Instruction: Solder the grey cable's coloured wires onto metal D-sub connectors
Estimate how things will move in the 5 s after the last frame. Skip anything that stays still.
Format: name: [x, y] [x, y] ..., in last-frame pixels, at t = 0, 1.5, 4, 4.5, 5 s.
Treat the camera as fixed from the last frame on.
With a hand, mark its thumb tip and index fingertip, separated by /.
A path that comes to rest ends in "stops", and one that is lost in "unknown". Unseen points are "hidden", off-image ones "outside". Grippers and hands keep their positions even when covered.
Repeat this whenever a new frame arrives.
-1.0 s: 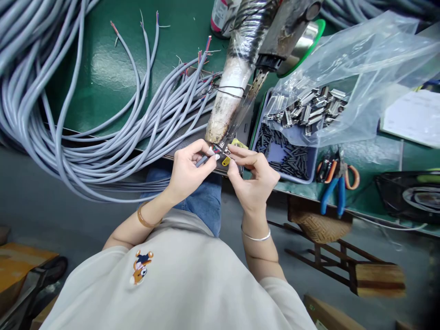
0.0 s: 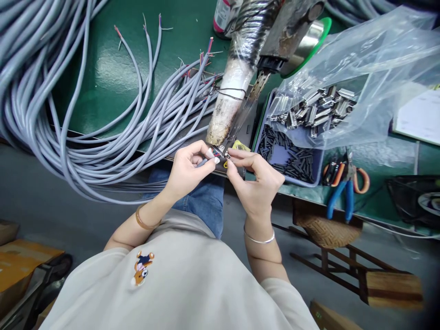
grey cable with coloured wires: [203, 162] [203, 178] [130, 201] [141, 199] hidden
metal D-sub connector: [222, 153] [224, 165] hidden [171, 198] hidden
grey cable with coloured wires: hidden hidden hidden [128, 145] [225, 233]
thin silver solder wire: hidden hidden [276, 171] [282, 176] [288, 175]
left hand: [220, 161]/[210, 162] [218, 180]/[215, 171] [183, 168]/[184, 168] [132, 150]/[129, 140] [236, 255]/[246, 234]
right hand: [228, 161]/[228, 167] [232, 174]/[231, 179] [282, 201]/[269, 189] [299, 225]/[283, 206] [368, 223]/[325, 205]

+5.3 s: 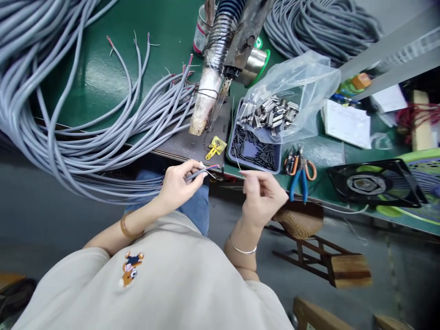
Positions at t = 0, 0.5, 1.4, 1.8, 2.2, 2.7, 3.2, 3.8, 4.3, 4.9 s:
grey cable with coloured wires: [196, 174] [182, 174] [183, 176] [187, 173] stops
thin silver solder wire: [235, 149] [229, 150] [220, 150] [218, 152] [219, 152] [219, 151] [218, 145] stops
left hand: [205, 175]/[206, 173] [197, 172]/[195, 171] [196, 173]/[194, 173] [198, 172]/[192, 172] [198, 173]/[193, 173] [198, 173]/[192, 173] [199, 170]/[191, 170] [199, 174]/[190, 173] stops
right hand: [245, 172]/[238, 174] [200, 170]/[198, 173] [201, 169]/[204, 173] [199, 169]/[202, 174] [203, 168]/[202, 172] [203, 168]/[203, 171] [201, 171]/[199, 174] [196, 171]/[195, 172] stops

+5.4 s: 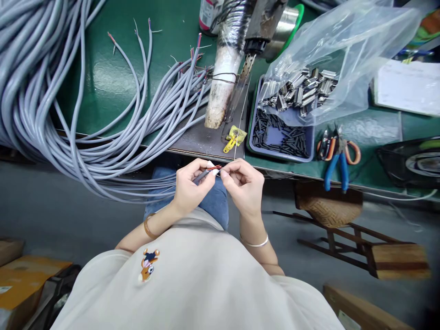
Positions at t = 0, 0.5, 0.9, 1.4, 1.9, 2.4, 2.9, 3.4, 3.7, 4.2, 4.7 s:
grey cable with coloured wires: [200, 177] [205, 172] [204, 172] [217, 204] [196, 176] [212, 168] [207, 165] [205, 158] [207, 152] [209, 146] [209, 143]
metal D-sub connector: hidden hidden hidden hidden [296, 95] [250, 175] [227, 165] [230, 150] [226, 148] [229, 142] [230, 140]
thin silver solder wire: [236, 140] [237, 140] [240, 137] [249, 102] [255, 77] [256, 121] [244, 121] [237, 117] [242, 114] stops
left hand: [217, 172]/[213, 171] [223, 173]/[209, 173] [218, 175]/[207, 175] [231, 211]/[227, 214] [206, 178]/[196, 177] [224, 168]/[213, 168] [223, 166]/[213, 167] [223, 154]/[214, 159] [225, 147]/[214, 154] [226, 141]/[215, 148] [226, 139]/[216, 145]
right hand: [221, 172]/[221, 179] [230, 169]/[227, 175] [247, 166]/[247, 164] [320, 141]/[327, 140] [310, 87]/[304, 106] [254, 174]/[260, 179] [235, 165]/[239, 169] [233, 159]/[232, 162] [228, 156]/[231, 163] [228, 150]/[231, 156] [227, 148]/[231, 155]

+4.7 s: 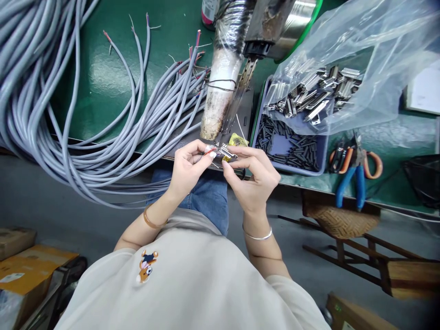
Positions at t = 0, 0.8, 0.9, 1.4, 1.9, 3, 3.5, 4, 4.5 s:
grey cable with coloured wires: [203, 155] [199, 159] [199, 159] [200, 159] [200, 164] [201, 162] [200, 165] [201, 160] [201, 161]

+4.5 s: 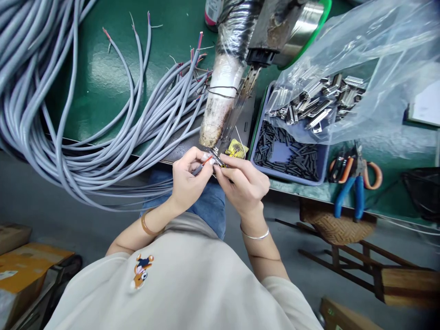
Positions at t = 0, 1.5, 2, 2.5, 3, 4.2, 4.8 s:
metal D-sub connector: [217, 159] [219, 156] [217, 160] [219, 172] [218, 159] [217, 158] [221, 176]
thin silver solder wire: [239, 138] [239, 138] [241, 134] [247, 137] [243, 136] [243, 133] [249, 136]
left hand: [215, 160]/[209, 164] [217, 157]/[207, 160] [218, 158]/[205, 161] [220, 172]/[205, 172] [216, 164]/[205, 166] [212, 160]/[207, 164] [212, 179]/[209, 174]
right hand: [216, 166]/[219, 175] [222, 166]/[223, 172] [222, 168]/[223, 174] [241, 169]/[243, 177] [220, 171]/[222, 179] [220, 168]/[221, 176] [234, 175]/[234, 176]

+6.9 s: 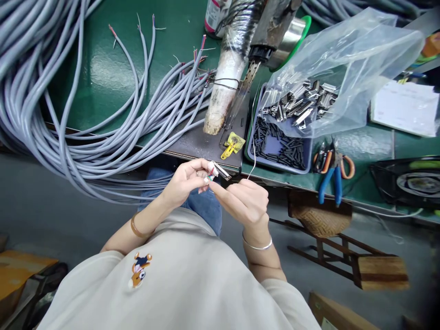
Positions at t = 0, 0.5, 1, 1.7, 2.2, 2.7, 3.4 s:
grey cable with coloured wires: [202, 174] [206, 175] [204, 170] [188, 167] [201, 165] [202, 156] [201, 153]
metal D-sub connector: [221, 171] [226, 171] [218, 167] [205, 175] [217, 159] [221, 147] [221, 146]
thin silver solder wire: [254, 142] [244, 122] [243, 123] [246, 133] [243, 121] [247, 113] [247, 112]
left hand: [215, 182]/[212, 174] [220, 175]/[213, 174] [221, 174]/[212, 169] [197, 166]/[188, 167] [218, 167]/[204, 168] [217, 150]/[208, 154] [217, 148]/[208, 150]
right hand: [215, 188]/[209, 183] [225, 171]/[223, 176] [222, 170]/[220, 175] [216, 193]/[218, 195] [224, 169]/[224, 171] [227, 159]/[227, 165] [224, 158]/[224, 164]

